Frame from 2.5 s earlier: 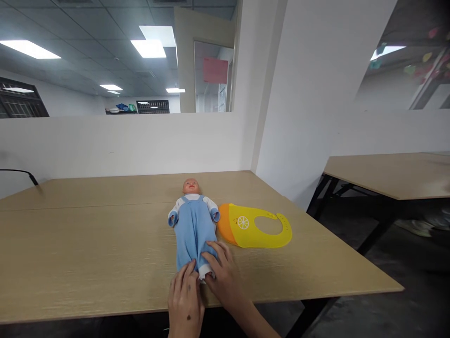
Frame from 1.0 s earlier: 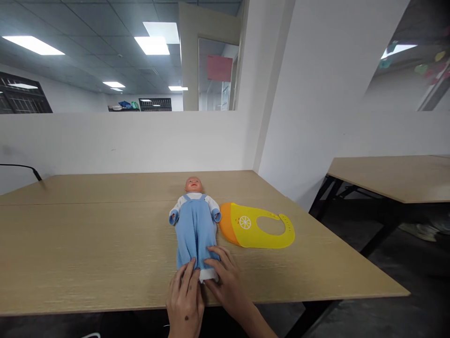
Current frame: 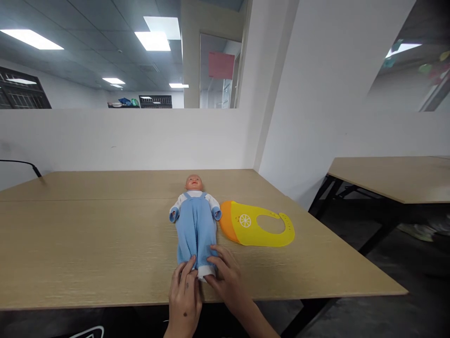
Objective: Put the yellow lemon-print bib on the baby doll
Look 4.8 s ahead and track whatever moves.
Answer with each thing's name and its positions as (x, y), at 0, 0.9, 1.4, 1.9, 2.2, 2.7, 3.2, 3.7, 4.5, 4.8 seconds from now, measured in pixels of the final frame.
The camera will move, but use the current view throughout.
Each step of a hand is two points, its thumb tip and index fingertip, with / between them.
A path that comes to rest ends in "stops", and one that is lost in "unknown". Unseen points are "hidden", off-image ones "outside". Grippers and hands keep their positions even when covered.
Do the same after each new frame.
left hand: (193, 278)/(200, 272) (196, 276)/(202, 272) (188, 277)/(198, 259) (185, 272)/(196, 257) (188, 273)/(197, 257) (177, 241)/(177, 240) (183, 238)/(176, 250) (180, 235)/(173, 246) (172, 235)/(166, 248) (173, 235)/(168, 248)
right hand: (209, 269)/(208, 263) (211, 270)/(210, 266) (211, 272)/(203, 257) (205, 271)/(201, 254) (206, 270)/(201, 255) (217, 242)/(217, 241) (215, 235)/(222, 247) (216, 235)/(222, 245) (223, 234)/(227, 246) (222, 235)/(226, 247)

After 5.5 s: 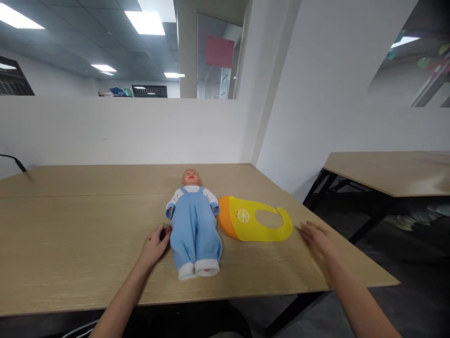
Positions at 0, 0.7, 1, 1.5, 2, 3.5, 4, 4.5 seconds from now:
yellow lemon-print bib with orange pocket: (251, 219) (250, 219) (244, 215) (271, 223) (241, 285) (193, 198) stops
baby doll in blue overalls: (193, 220) (193, 220) (193, 220) (193, 220) (193, 220) (193, 220) (193, 220) (193, 178)
left hand: (170, 232)/(171, 234) (167, 234)/(170, 236) (173, 245)/(170, 257) (171, 249)/(168, 259) (155, 293)/(182, 269) (183, 179)/(185, 183) stops

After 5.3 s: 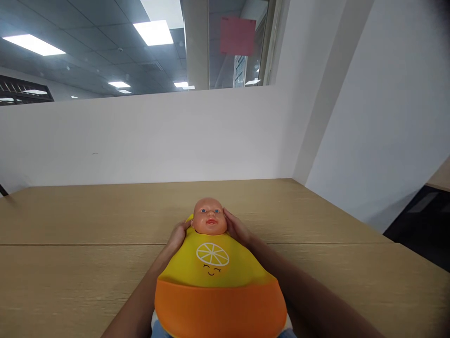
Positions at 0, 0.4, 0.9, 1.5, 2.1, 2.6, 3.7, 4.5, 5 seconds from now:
left hand: (196, 223)/(199, 222) (191, 220)/(191, 217) (190, 227)/(186, 212) (193, 224)/(186, 207) (192, 225)/(188, 214) (191, 220)/(186, 217) (196, 229)/(194, 223) (194, 228)/(191, 231) (192, 228)/(182, 232)
right hand: (220, 209)/(205, 214) (220, 208)/(203, 214) (219, 209)/(204, 212) (218, 210)/(204, 213) (219, 210)/(205, 213) (217, 215)/(206, 217) (216, 227)/(208, 221) stops

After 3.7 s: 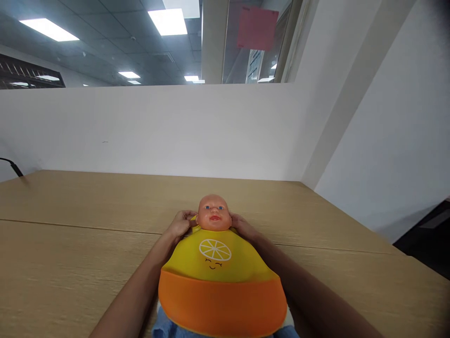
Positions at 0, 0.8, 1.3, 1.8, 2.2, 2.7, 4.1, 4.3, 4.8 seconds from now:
baby doll in blue overalls: (214, 216) (215, 217) (214, 217) (214, 218) (214, 218) (213, 218) (221, 335) stops
left hand: (202, 223)/(200, 217) (200, 221)/(196, 224) (199, 221)/(188, 224) unknown
right hand: (222, 222)/(214, 216) (222, 220)/(215, 214) (223, 219)/(214, 213) (223, 219)/(214, 214) (221, 222)/(214, 217) (222, 222)/(213, 215) (225, 222)/(216, 220) (231, 227)/(223, 231) (241, 238)/(230, 233)

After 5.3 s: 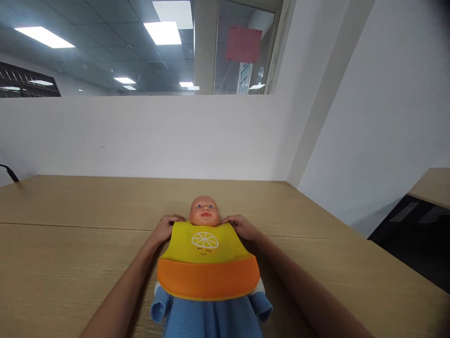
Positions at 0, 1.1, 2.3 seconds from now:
left hand: (184, 228)/(188, 225) (175, 254)/(177, 237) (164, 284)/(172, 280)
right hand: (225, 228)/(218, 227) (245, 256)/(238, 249) (257, 294)/(245, 278)

